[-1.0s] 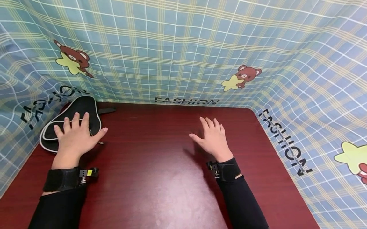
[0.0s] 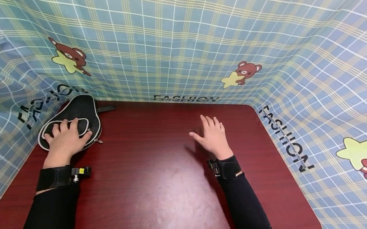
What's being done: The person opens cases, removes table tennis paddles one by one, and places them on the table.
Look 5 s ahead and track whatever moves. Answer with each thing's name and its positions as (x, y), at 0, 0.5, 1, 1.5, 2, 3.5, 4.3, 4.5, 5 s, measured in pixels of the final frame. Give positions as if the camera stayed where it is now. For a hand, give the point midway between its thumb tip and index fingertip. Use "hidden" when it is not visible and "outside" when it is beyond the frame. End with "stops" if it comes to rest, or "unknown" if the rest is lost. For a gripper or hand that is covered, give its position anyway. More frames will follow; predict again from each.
black table tennis paddle case with white piping: (72, 123) (78, 124) (98, 125) (113, 125) (124, 126) (151, 130) (161, 132) (163, 133) (166, 134)
left hand: (82, 124) (89, 125) (109, 128) (123, 130) (134, 132) (162, 136) (173, 138) (176, 138) (179, 138)

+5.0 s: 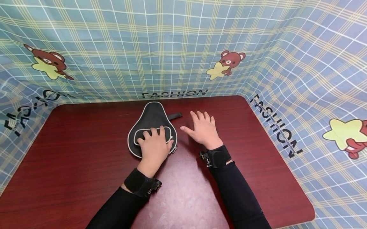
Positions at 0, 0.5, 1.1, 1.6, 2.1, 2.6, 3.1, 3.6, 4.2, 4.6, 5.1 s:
black table tennis paddle case with white piping: (153, 130) (154, 131) (154, 131) (155, 131) (157, 131) (160, 130) stops
left hand: (167, 134) (158, 136) (150, 138) (152, 138) (156, 138) (160, 137) (162, 137) (155, 139) (158, 141) (160, 141) (163, 141)

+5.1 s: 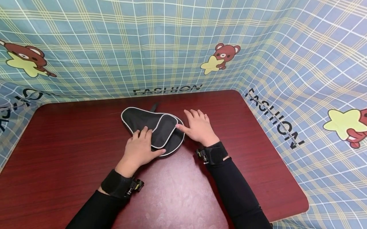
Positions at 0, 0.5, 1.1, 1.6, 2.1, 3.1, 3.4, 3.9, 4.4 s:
black table tennis paddle case with white piping: (155, 130) (154, 131) (153, 131) (153, 132) (153, 132) (152, 137) (152, 139) (152, 141) (153, 144)
left hand: (157, 140) (158, 142) (159, 144) (155, 141) (155, 139) (159, 145) (160, 146) (160, 148) (161, 151)
right hand: (181, 118) (180, 119) (177, 121) (174, 122) (173, 123) (175, 122) (176, 121) (180, 120) (180, 125)

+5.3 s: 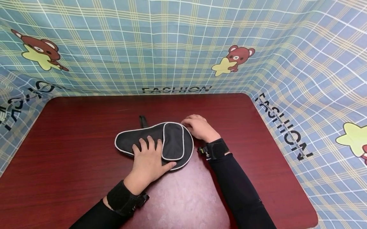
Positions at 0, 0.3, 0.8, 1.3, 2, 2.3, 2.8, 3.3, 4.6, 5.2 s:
left hand: (167, 152) (167, 152) (166, 153) (167, 152) (168, 151) (169, 150) (169, 150) (161, 147) (162, 142) (163, 142)
right hand: (183, 126) (186, 128) (187, 128) (189, 129) (192, 131) stops

